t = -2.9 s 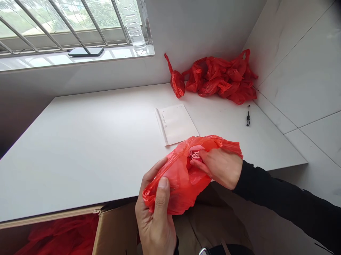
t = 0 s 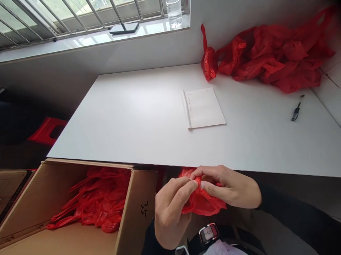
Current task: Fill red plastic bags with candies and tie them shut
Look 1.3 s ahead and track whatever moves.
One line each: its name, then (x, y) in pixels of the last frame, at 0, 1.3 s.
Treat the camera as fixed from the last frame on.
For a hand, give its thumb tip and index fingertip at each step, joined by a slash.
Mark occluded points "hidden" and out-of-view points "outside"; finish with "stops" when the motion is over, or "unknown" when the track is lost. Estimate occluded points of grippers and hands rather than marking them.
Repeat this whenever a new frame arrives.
red plastic bag: (201, 196) (189, 161)
left hand: (189, 194)/(201, 184) (111, 178)/(142, 180)
right hand: (201, 185)/(193, 185) (271, 151)/(270, 175)

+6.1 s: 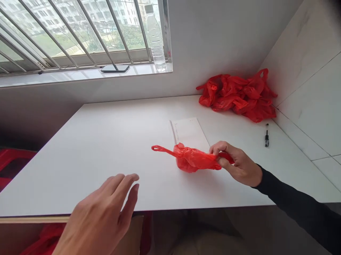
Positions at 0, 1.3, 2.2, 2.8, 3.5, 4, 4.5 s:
red plastic bag: (192, 159) (208, 178) (195, 189) (199, 205) (204, 206) (202, 202) (203, 205)
left hand: (144, 184)/(148, 175) (196, 179)/(199, 169) (164, 178)/(166, 173) (196, 190)/(172, 168) (184, 184)/(151, 165) (165, 175)/(167, 187) (169, 178)/(177, 183)
right hand: (217, 155)/(214, 155) (220, 180)/(218, 170) (231, 202)/(216, 192) (206, 203)/(209, 204) (234, 183)/(237, 184) (216, 210)/(215, 214) unknown

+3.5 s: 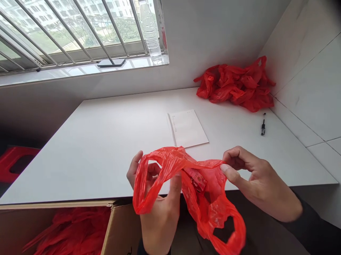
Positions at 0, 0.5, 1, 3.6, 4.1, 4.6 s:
red plastic bag: (194, 186) (194, 184) (193, 185) (192, 237) (197, 240) (187, 183)
left hand: (175, 167)/(146, 152) (157, 158)/(160, 169) (161, 161)/(170, 167) outside unknown
right hand: (223, 166)/(226, 167) (208, 193)/(206, 196) unknown

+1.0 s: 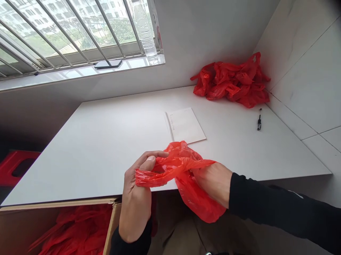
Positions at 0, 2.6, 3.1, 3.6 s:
red plastic bag: (188, 178) (186, 224) (189, 226) (184, 178)
left hand: (157, 158)/(166, 163) (211, 251)/(231, 250) unknown

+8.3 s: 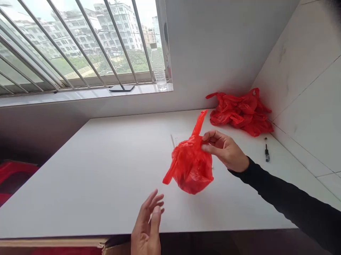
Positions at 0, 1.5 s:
red plastic bag: (192, 164) (198, 199)
left hand: (156, 207)/(156, 194) (156, 198)/(158, 195)
right hand: (202, 147)/(203, 143) (245, 179)/(244, 176)

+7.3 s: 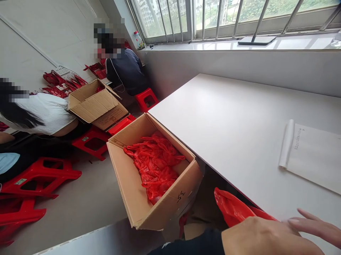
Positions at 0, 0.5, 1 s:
red plastic bag: hidden (241, 202) (289, 183)

